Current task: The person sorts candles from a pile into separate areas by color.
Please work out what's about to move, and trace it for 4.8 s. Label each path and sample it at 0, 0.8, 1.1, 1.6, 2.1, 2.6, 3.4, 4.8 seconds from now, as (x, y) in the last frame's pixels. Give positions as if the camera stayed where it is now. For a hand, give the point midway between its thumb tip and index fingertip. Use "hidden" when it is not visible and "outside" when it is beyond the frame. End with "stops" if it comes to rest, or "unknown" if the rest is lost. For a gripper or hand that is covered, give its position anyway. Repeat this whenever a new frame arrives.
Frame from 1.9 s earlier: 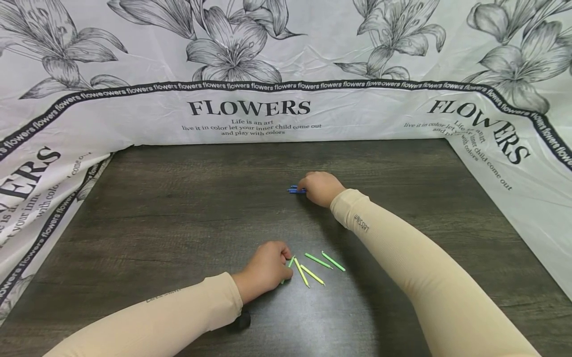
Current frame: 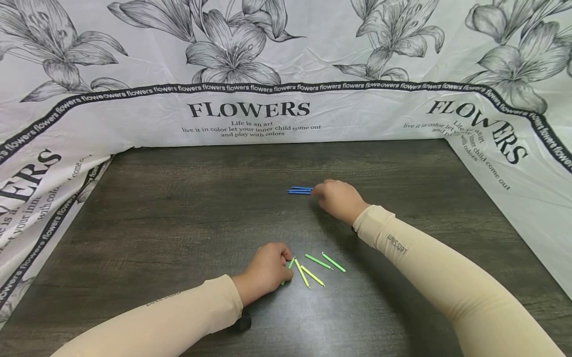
green candle: hidden (289, 268) (289, 268) (289, 269) (290, 268) (290, 268) (288, 263) (254, 228)
right hand: (314, 198) (325, 226) (325, 238) (329, 251) (334, 260) (335, 264) stops

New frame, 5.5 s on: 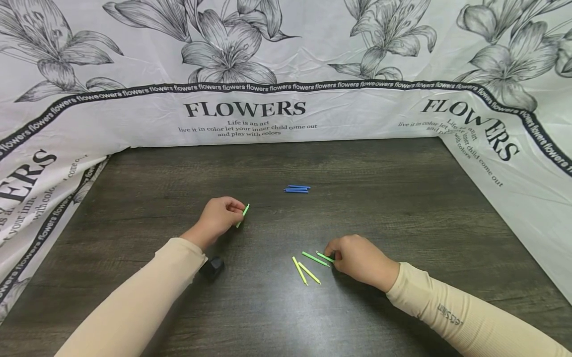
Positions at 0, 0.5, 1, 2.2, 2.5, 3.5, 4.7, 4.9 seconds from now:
green candle: (328, 259) (328, 259) (328, 258) (328, 259) (328, 258) (328, 258) (307, 217) (299, 213)
right hand: (333, 261) (333, 262) (333, 262) (332, 261) (333, 261) (331, 261) (309, 221) (299, 215)

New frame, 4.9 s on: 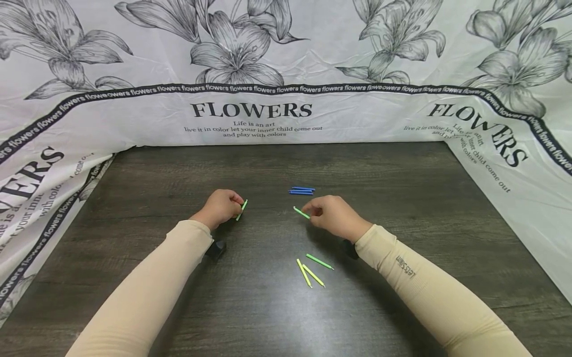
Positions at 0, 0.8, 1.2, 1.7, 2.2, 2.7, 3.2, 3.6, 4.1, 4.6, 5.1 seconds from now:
green candle: (305, 215) (270, 206) (258, 205) (250, 206) (248, 208) (244, 210) (242, 210) (243, 210) stops
right hand: (305, 217) (274, 208) (263, 207) (255, 208) (253, 209) (251, 210) (248, 210) (247, 207) (247, 205) (258, 202) (278, 210)

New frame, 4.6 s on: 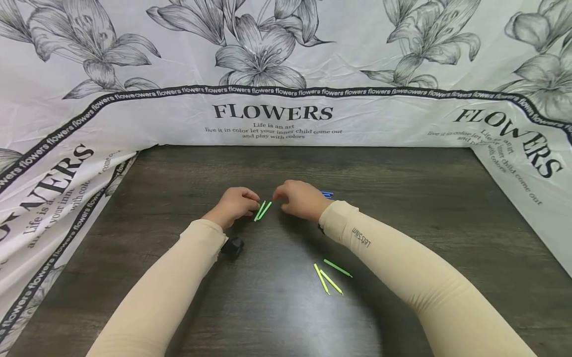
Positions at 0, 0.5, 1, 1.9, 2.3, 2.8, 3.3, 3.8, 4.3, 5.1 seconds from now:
left hand: (256, 203) (258, 205) (278, 226) (303, 259) (313, 268) (314, 271) (315, 272) (313, 274) stops
right hand: (276, 205) (297, 213) (319, 230) (332, 252) (335, 262) (339, 271) (340, 273) (340, 271) (342, 273) (341, 263)

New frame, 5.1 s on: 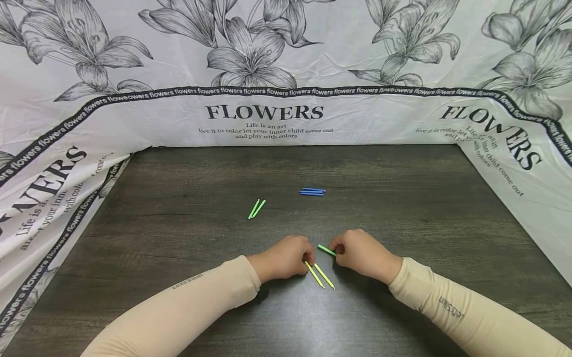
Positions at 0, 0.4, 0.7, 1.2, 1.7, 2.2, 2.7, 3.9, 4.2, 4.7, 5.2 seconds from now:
green candle: (331, 253) (325, 237) (319, 227) (309, 206) (295, 199) (279, 200) (268, 204) (262, 210) stops
right hand: (334, 257) (327, 241) (322, 230) (311, 210) (296, 201) (281, 200) (270, 204) (264, 209) (262, 207) (263, 199) (284, 196)

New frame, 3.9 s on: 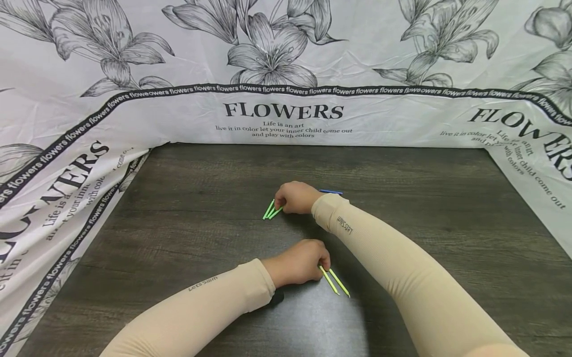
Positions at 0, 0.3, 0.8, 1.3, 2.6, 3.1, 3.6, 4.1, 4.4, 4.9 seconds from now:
right hand: (279, 210) (278, 208) (279, 199) (300, 198) (344, 265) (344, 282) stops

